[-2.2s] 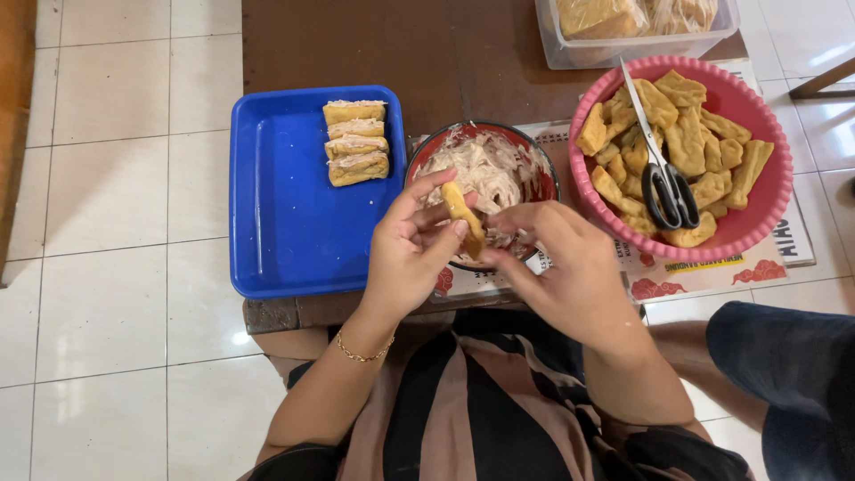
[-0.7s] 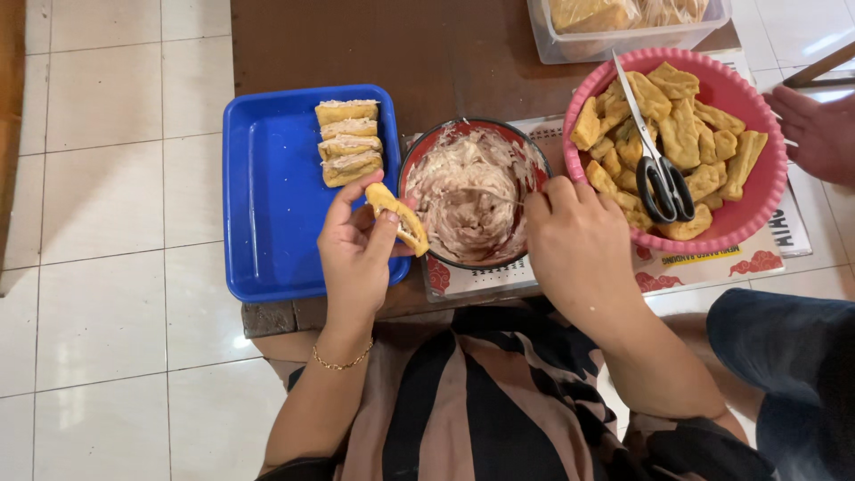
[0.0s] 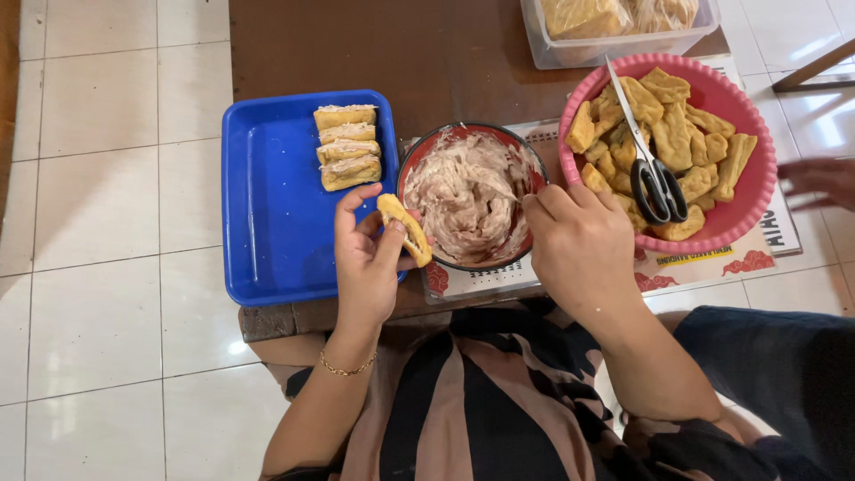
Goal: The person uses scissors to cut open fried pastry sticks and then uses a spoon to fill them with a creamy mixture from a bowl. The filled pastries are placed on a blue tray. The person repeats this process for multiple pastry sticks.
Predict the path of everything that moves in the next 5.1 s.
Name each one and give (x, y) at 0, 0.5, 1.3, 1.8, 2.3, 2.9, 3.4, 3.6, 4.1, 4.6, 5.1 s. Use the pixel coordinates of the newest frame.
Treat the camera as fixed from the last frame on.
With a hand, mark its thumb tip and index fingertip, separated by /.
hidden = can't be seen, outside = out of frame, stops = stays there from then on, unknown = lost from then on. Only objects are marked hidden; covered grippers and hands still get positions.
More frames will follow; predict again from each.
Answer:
fried pastry stick: (405, 228) (409, 231) (417, 211) (439, 218) (486, 275) hidden hidden hidden (469, 260) (459, 254) (454, 269)
metal fork: (501, 191) (503, 225) (519, 204) (519, 198) (518, 202) (531, 212) (538, 223) (546, 226) (508, 223) (512, 215) (530, 202)
left hand: (399, 222)/(378, 187) (402, 225)/(386, 190) (421, 217)/(395, 169) (442, 223)/(414, 171) (485, 291)/(517, 214) (476, 261)/(528, 192) (447, 242)/(516, 176) (444, 239)/(505, 170) (470, 277)/(473, 164) (462, 274)/(450, 163) (457, 272)/(438, 159)
right hand: (537, 210)/(533, 209) (548, 241)/(540, 236) (563, 220)/(554, 214) (549, 220)/(540, 210) (542, 223)/(539, 215) (561, 240)/(570, 238) (578, 252)/(611, 251) (587, 257)/(623, 250) (564, 253)/(542, 243) (569, 242)/(547, 232) (578, 230)/(559, 221)

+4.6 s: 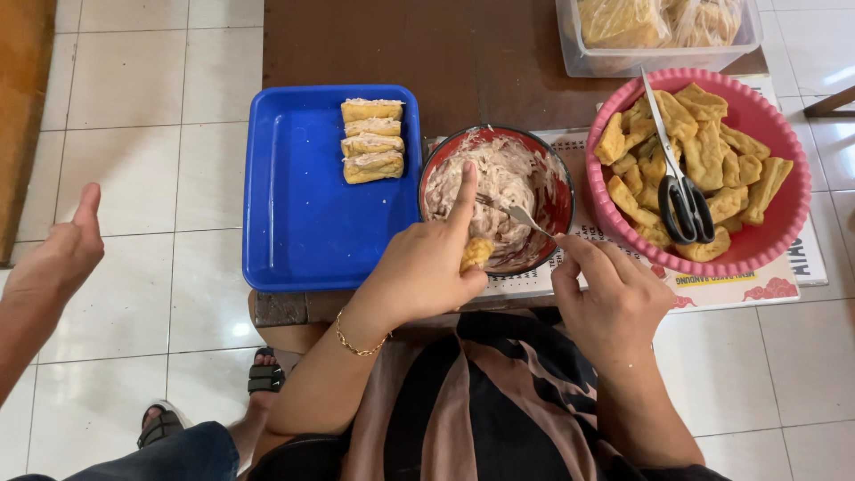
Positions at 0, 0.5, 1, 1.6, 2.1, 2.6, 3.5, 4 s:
fried pastry stick: (474, 257) (468, 271) (456, 286) (445, 277) (426, 203) (386, 212) (390, 213) (398, 219)
metal fork: (530, 222) (550, 209) (549, 205) (532, 199) (542, 209) (514, 213) (517, 233) (506, 259)
left hand: (476, 276)/(472, 164) (471, 274)/(461, 159) (469, 281)/(467, 174) (452, 278)/(487, 179) (428, 203)/(386, 133) (380, 210)/(347, 171) (383, 210)/(367, 176) (388, 216)/(372, 176)
right hand: (587, 253)/(565, 241) (596, 242)/(578, 231) (595, 236)/(579, 227) (574, 228)/(559, 217) (588, 233)/(573, 227) (572, 241)/(551, 229) (570, 230)/(553, 245) (554, 260)/(537, 262)

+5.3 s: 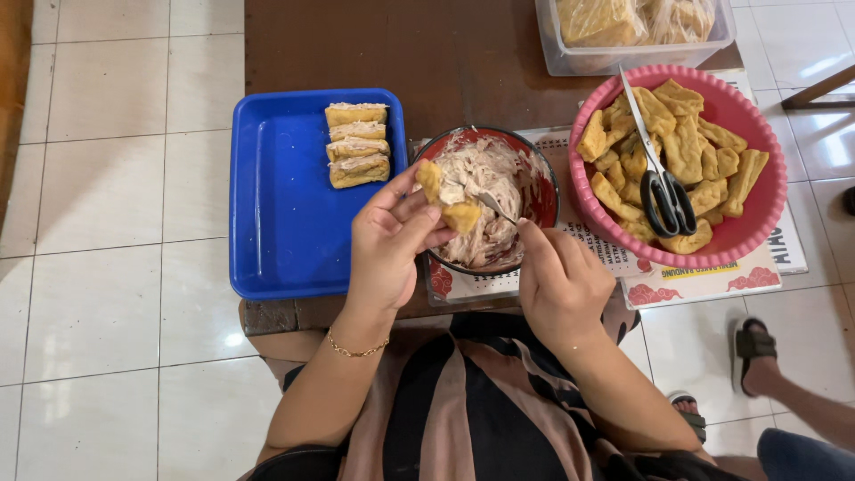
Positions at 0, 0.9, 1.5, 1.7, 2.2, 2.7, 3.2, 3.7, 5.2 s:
fried pastry stick: (448, 196) (440, 203) (441, 207) (454, 218) (453, 222) (464, 223) (462, 223) (425, 194) (426, 199)
metal fork: (498, 208) (510, 226) (511, 220) (512, 225) (505, 235) (527, 238) (513, 236) (559, 216) (516, 238)
left hand: (436, 210)/(421, 163) (419, 201)/(413, 185) (443, 222)/(428, 195) (459, 227)/(450, 193) (460, 241)/(450, 198) (459, 230)/(449, 203) (466, 235)/(451, 201) (429, 206)/(405, 153) (428, 205)/(411, 187)
right hand: (539, 239)/(521, 224) (562, 241)/(544, 238) (570, 236)/(553, 234) (574, 232)/(552, 233) (561, 248)/(540, 248) (586, 254)/(578, 247) (577, 256)/(551, 249) (616, 229)/(600, 231) (553, 246)/(539, 243)

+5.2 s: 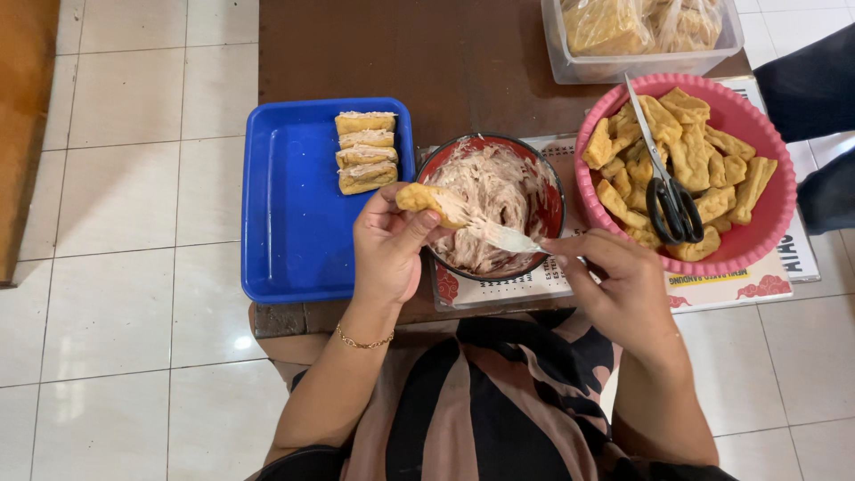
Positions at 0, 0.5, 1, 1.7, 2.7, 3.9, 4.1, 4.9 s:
fried pastry stick: (433, 204) (437, 199) (462, 218) (458, 248) (465, 245) (360, 200) (371, 187) (368, 191)
metal fork: (521, 243) (537, 232) (557, 218) (559, 207) (545, 223) (551, 215) (520, 226) (507, 229)
left hand: (435, 210)/(418, 192) (433, 206)/(415, 184) (451, 211)/(450, 179) (463, 225)/(474, 210) (456, 228)/(479, 211) (351, 204)/(343, 191) (363, 200)/(351, 180) (355, 205)/(339, 202)
right hand: (558, 251)/(544, 248) (576, 247)/(564, 239) (621, 207)/(590, 223) (597, 199)/(587, 203) (578, 218)/(574, 218) (602, 216)/(584, 219) (558, 223)/(548, 225) (544, 229)/(533, 228)

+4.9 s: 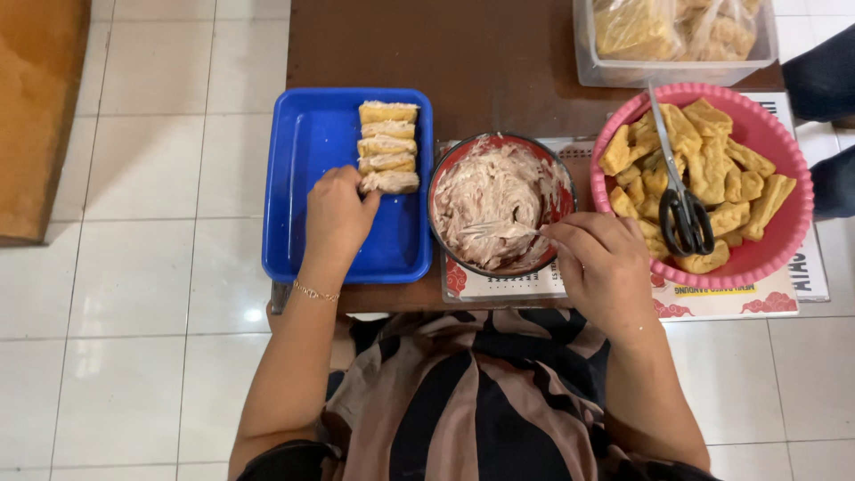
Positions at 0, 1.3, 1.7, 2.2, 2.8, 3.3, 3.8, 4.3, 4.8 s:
fried pastry stick: (616, 151) (580, 195) (488, 234) (474, 209) (435, 177) (440, 188) (462, 202) (474, 208) (477, 217)
metal fork: (521, 231) (562, 232) stops
black-handled scissors: (675, 184) (675, 184) (675, 184) (675, 183) (550, 306) (548, 305) (547, 312) (545, 309) (537, 302)
left hand: (375, 193)/(360, 190) (523, 257)/(527, 215) (478, 224)/(486, 214) (469, 220)/(471, 195) (436, 189)/(433, 157) (441, 202)/(436, 169) (464, 216)/(460, 182) (471, 225)/(471, 191) (474, 230)/(474, 181)
right hand: (558, 234)/(547, 233) (585, 229)/(595, 222) (612, 226)/(612, 219) (668, 231)/(693, 212) (554, 352)/(543, 341) (561, 355)/(556, 347) (535, 351)/(549, 347) (531, 349)/(549, 344) (525, 344)/(540, 344)

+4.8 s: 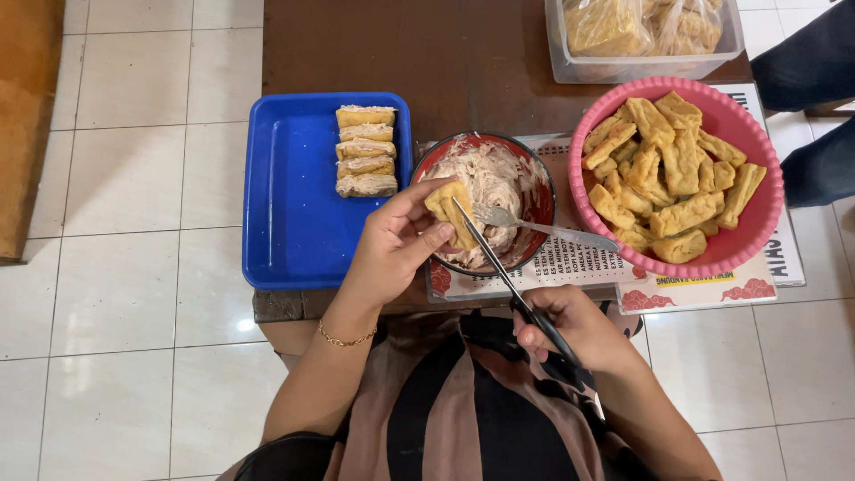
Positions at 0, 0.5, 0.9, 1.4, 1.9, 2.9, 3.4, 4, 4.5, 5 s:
fried pastry stick: (454, 215) (436, 200) (456, 224) (484, 221) (410, 202) (433, 240) (431, 237) (443, 216) (438, 216) (458, 210)
metal fork: (540, 227) (540, 227) (540, 227) (540, 227) (517, 219) (529, 186) (524, 227) (530, 215) (534, 224) (533, 222)
black-handled scissors: (518, 297) (666, 208) (657, 191) stops
left hand: (452, 228)/(450, 180) (438, 211)/(421, 169) (452, 221)/(459, 197) (473, 230)/(483, 205) (407, 200)/(403, 166) (433, 239)/(429, 200) (429, 235)/(417, 200) (442, 218)/(426, 184) (438, 220)/(424, 183) (455, 216)/(445, 174)
right hand: (509, 339)/(525, 339) (667, 249)/(709, 233) (670, 224)/(667, 201) (489, 228)/(500, 213) (545, 228)/(551, 220) (564, 187)/(554, 196) (557, 237)/(550, 232) (563, 230)/(548, 223) (563, 236)/(552, 228) (550, 234)/(540, 222)

